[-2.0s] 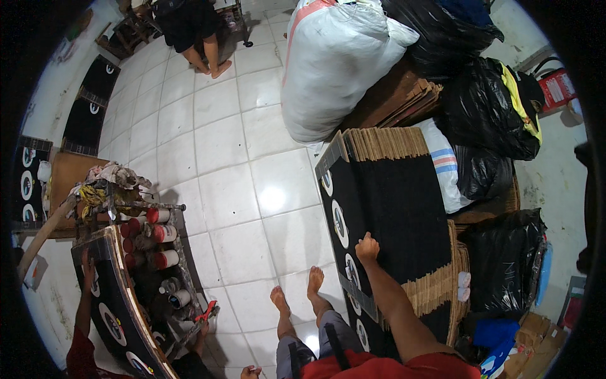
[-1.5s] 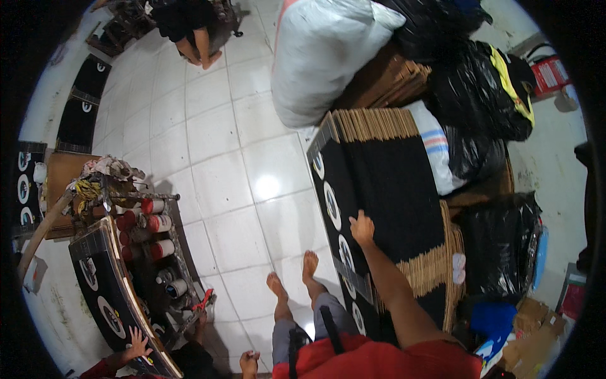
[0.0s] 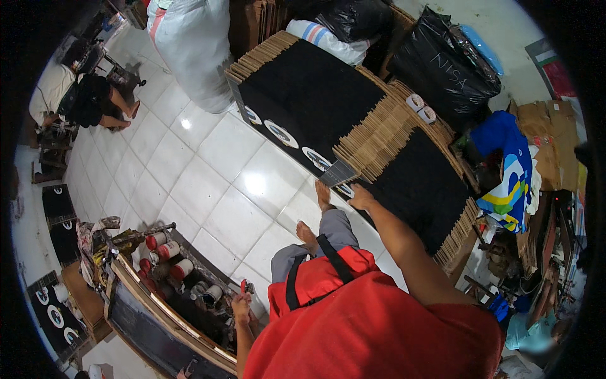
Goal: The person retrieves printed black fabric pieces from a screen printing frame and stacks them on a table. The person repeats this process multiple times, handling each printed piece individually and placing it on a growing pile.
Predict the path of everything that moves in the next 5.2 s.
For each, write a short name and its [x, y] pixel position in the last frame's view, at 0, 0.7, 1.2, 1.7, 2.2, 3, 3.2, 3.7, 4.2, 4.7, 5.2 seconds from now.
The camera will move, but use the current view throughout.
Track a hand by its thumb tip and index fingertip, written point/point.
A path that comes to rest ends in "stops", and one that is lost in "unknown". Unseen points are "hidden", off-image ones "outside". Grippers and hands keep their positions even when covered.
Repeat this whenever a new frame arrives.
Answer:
left hand: [247, 294]/[247, 294] [262, 273]/[260, 273] [275, 267]/[277, 272] [311, 268]/[314, 274] [286, 263]/[293, 268] [307, 267]/[308, 271] [293, 269]/[300, 272] [294, 267]/[301, 271] [296, 269]/[303, 272] stops
right hand: [348, 204]/[353, 185] [361, 229]/[365, 220] [348, 192]/[347, 187] [315, 161]/[312, 157] [322, 171]/[318, 168] [306, 175]/[302, 173] [305, 175]/[301, 172] [310, 173]/[306, 171] [306, 172]/[302, 172] [306, 172]/[301, 173] [289, 183]/[287, 183]

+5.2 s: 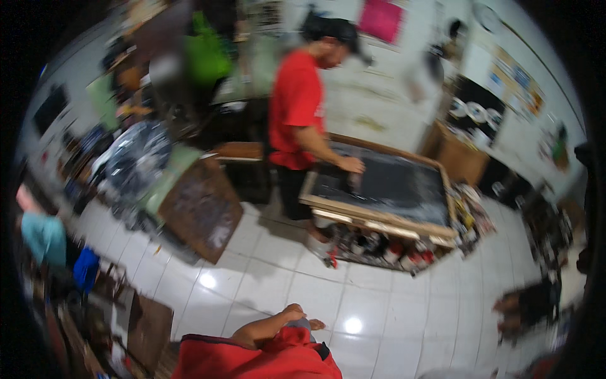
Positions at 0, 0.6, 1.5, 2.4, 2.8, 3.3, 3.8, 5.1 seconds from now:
left hand: [305, 318]/[299, 318] [272, 343]/[270, 347] [283, 323]/[279, 324] [276, 334]/[269, 336] [276, 339]/[270, 340] [248, 357]/[250, 354] [303, 232]/[299, 231] [297, 248]/[294, 250]
right hand: [342, 377]/[343, 375] [369, 331]/[368, 329] outside/[331, 376] outside [350, 377]/[347, 376] [350, 377]/[350, 374] [342, 369]/[343, 367] outside/[338, 378]

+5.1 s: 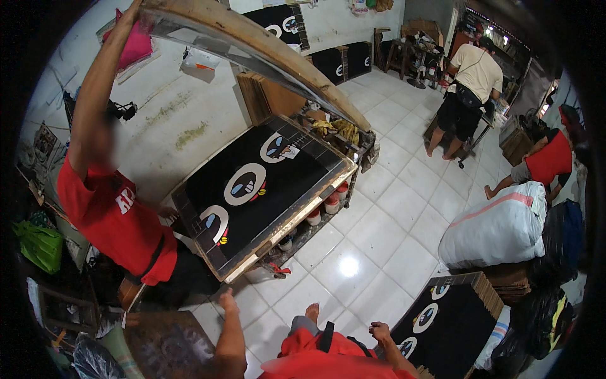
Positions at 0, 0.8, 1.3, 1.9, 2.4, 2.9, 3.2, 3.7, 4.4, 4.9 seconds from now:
board with black cat-print fabric: [250, 188] [255, 189] [238, 189] [219, 163] [197, 192] [162, 199] [162, 204] [151, 217] [152, 232] [189, 254]
left hand: [231, 289]/[232, 293] [210, 280]/[211, 281] [180, 172]/[179, 168] [200, 86]/[211, 84] [153, 126]/[160, 123] [146, 190]/[146, 176] [146, 197]/[147, 183] [143, 213]/[144, 198] [145, 235]/[147, 221] [171, 255]/[178, 253]
right hand: [368, 328]/[370, 323] [288, 225]/[287, 221] [235, 258]/[244, 253] [179, 247]/[188, 239] [169, 236]/[179, 237] [125, 219]/[135, 221] [157, 236]/[162, 241] [147, 251]/[149, 254] [135, 238]/[140, 241] [176, 278]/[181, 280]

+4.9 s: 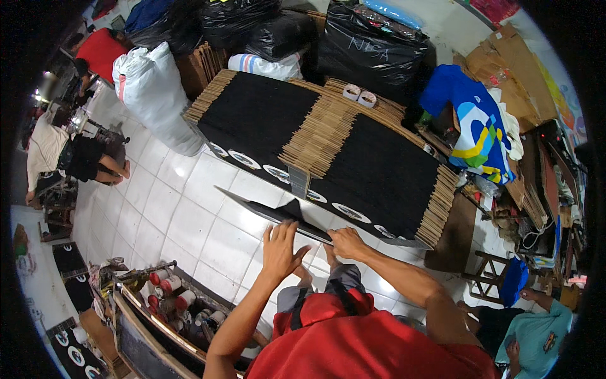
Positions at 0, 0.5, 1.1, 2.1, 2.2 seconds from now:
board with black cat-print fabric: [289, 222] [335, 203] [343, 202] [349, 192] [350, 188]
left hand: [308, 249]/[296, 227] [275, 317]/[265, 312] [280, 303]/[271, 303] [283, 299]/[273, 300] [285, 297]/[275, 299]
right hand: [337, 244]/[334, 237] [362, 234]/[360, 227] [373, 221]/[373, 219] [381, 200]/[382, 198] [377, 189]/[379, 185]

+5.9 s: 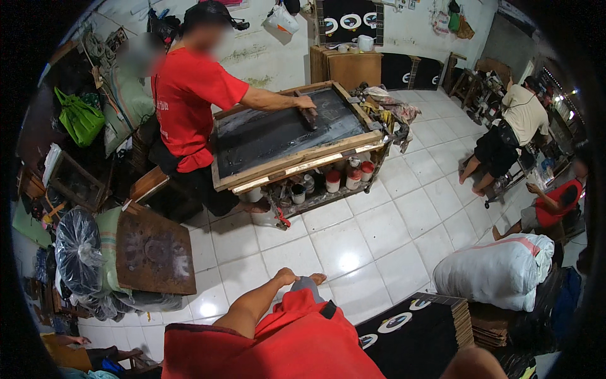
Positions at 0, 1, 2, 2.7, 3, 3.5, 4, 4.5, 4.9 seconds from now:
board with black cat-print fabric and orange mark: hidden hidden hidden hidden hidden hidden hidden [273, 160] [287, 130]
left hand: [299, 279]/[292, 281] [286, 246]/[281, 250] [288, 266]/[281, 271] [282, 262]/[276, 266] [282, 261]/[276, 266] [283, 260]/[278, 264] [282, 257]/[277, 261] [244, 208]/[243, 210] [221, 171]/[219, 175]

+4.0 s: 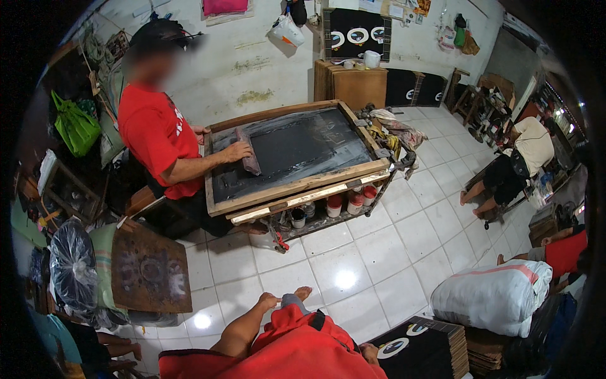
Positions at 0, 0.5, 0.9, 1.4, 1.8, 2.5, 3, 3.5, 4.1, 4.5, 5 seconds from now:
board with black cat-print fabric and orange mark: hidden [274, 196] [290, 165] [292, 149] [315, 212] [395, 299] [401, 285] [423, 299] [385, 336] [359, 344] [356, 352]
left hand: [282, 301]/[277, 304] [243, 248]/[241, 249] [218, 208]/[216, 211] [212, 204]/[212, 206] [217, 186]/[215, 183] [460, 165]/[439, 153] [445, 153]/[422, 153] [502, 224]/[487, 188] [423, 332]/[436, 292] [390, 336]/[407, 301] [381, 335]/[398, 301]
right hand: [363, 347]/[361, 345] [356, 333]/[355, 332] [308, 215]/[310, 216] [310, 186]/[309, 181] [326, 278]/[332, 271] outside outside [311, 371]/[315, 360] outside outside outside

